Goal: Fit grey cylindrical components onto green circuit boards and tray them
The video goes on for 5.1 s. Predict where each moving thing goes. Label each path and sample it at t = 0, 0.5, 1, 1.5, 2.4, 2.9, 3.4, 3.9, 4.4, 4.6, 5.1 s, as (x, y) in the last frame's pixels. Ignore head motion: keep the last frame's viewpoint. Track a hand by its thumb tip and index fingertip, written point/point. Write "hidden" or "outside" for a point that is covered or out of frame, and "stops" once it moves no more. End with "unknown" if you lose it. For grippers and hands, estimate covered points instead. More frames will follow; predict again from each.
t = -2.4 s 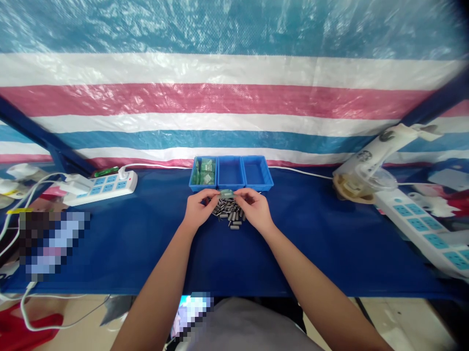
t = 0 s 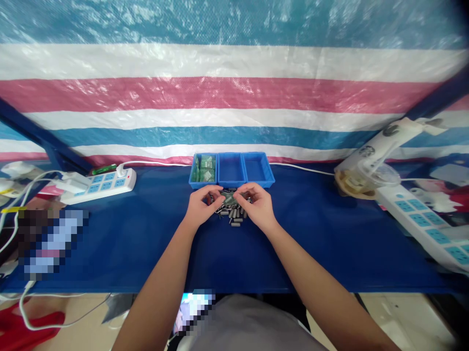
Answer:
small green circuit board: (229, 197) (227, 196) (228, 189) (231, 190) (229, 193) (186, 152) (197, 158) hidden hidden hidden hidden
left hand: (224, 198)/(224, 191) (222, 195)/(223, 195) (222, 195)/(223, 191) (223, 199)/(227, 201) (223, 192)/(222, 192) (185, 154)/(184, 157) (198, 160)/(196, 161) (195, 156)/(194, 160) (193, 159)/(195, 159) (196, 167)/(197, 166) (196, 182)/(197, 181)
right hand: (235, 194)/(240, 192) (233, 194)/(233, 192) (232, 195)/(233, 192) (236, 192)/(242, 188) (233, 195)/(232, 187) (235, 193)/(233, 188) (234, 195)/(232, 192) (247, 187)/(244, 185) (249, 192)/(247, 193) (253, 198)/(250, 198) (247, 209)/(248, 205)

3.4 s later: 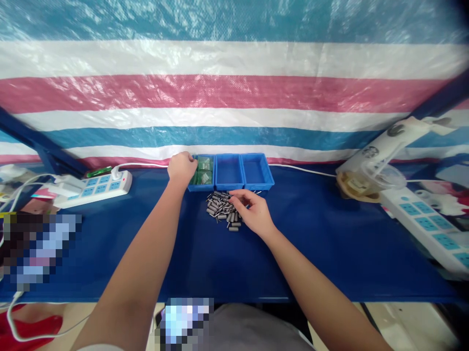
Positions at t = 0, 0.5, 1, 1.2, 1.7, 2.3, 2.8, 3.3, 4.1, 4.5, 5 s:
grey cylindrical component: hidden hidden hidden hidden hidden hidden (244, 207) (244, 199) (225, 203) stops
left hand: (195, 162)/(193, 163) (192, 157)/(191, 162) (190, 161)/(192, 161) (192, 169)/(194, 168) (192, 185)/(194, 184) (200, 187)/(201, 187) (200, 187)/(201, 186) (204, 189)/(206, 187) (223, 204)/(226, 199) (223, 204)/(225, 200) (224, 204)/(222, 204)
right hand: (232, 198)/(230, 195) (245, 190)/(242, 188) (248, 195)/(245, 196) (252, 202)/(249, 201) (245, 213)/(246, 209) (250, 211)/(244, 210) (247, 209)/(244, 208) (245, 201)/(245, 202) (228, 205)/(226, 203) stops

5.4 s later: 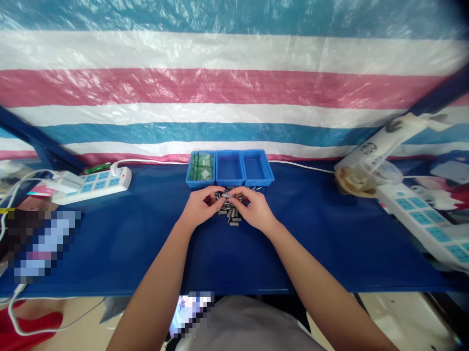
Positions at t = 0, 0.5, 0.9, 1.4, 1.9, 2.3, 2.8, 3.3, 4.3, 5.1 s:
grey cylindrical component: (226, 195) (227, 195) (229, 196) (227, 196) (227, 196) (226, 196) (227, 194) (226, 195) (228, 192) (225, 170)
left hand: (223, 200)/(224, 192) (225, 200)/(226, 194) (226, 199)/(227, 196) (225, 199)/(226, 193) (226, 200)/(225, 195) (225, 199)/(226, 195) (226, 198)/(225, 192) (225, 197)/(225, 194) (224, 196)/(226, 191) (216, 190)/(220, 192)
right hand: (231, 199)/(228, 196) (230, 199)/(228, 196) (230, 199)/(227, 195) (229, 198)/(226, 193) (229, 197)/(226, 193) (229, 197)/(226, 192) (231, 196)/(224, 192) (229, 198)/(225, 192) (227, 197)/(226, 194) (226, 170)/(223, 169)

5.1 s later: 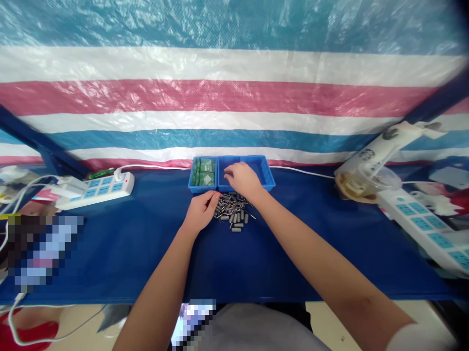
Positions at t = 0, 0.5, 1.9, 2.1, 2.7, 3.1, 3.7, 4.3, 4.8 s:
right hand: (227, 175)/(224, 174) (225, 172)/(221, 167) (232, 234)/(229, 231) (233, 235)/(231, 233) (239, 227)/(229, 223) (241, 227)/(226, 222) (241, 223)/(226, 218) (240, 221)/(225, 218) (241, 219)/(224, 216)

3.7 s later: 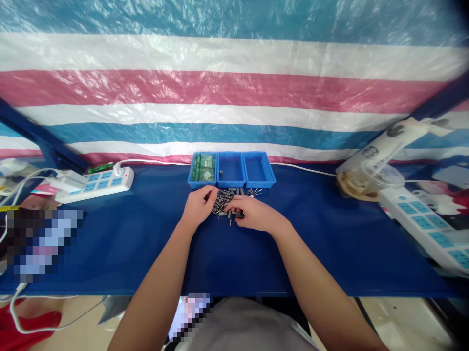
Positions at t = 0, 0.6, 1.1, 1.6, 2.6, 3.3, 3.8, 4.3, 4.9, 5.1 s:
grey cylindrical component: hidden hidden (225, 208) (223, 200) (226, 195) (223, 195) (224, 193) stops
left hand: (216, 190)/(218, 193) (216, 190)/(218, 193) (216, 190)/(218, 193) (221, 196)/(222, 194) (225, 199)/(226, 196) (227, 200)/(225, 195) (224, 197)/(223, 196) stops
right hand: (241, 219)/(226, 214) (240, 216)/(225, 213) (241, 215)/(224, 212) (236, 211)/(225, 199) (230, 197)/(230, 187) (227, 191)/(229, 189) stops

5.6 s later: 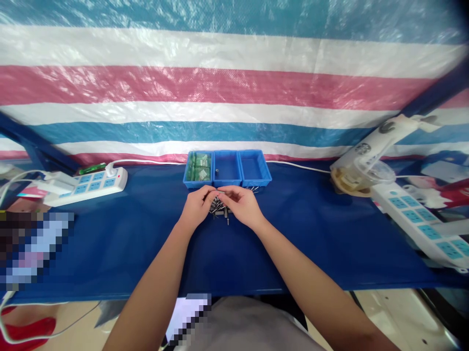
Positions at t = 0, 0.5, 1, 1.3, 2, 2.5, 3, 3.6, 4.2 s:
grey cylindrical component: (218, 192) (218, 191) (219, 192) (218, 191) (219, 191) (220, 190) (218, 190) (226, 169) (221, 169)
right hand: (218, 195)/(217, 190) (222, 192)/(219, 190) (221, 192)/(220, 188) (221, 191)/(222, 189) (221, 191)/(223, 189) (221, 190)/(223, 189) (219, 191)/(221, 189) (227, 172)/(224, 170) (223, 172)/(219, 170)

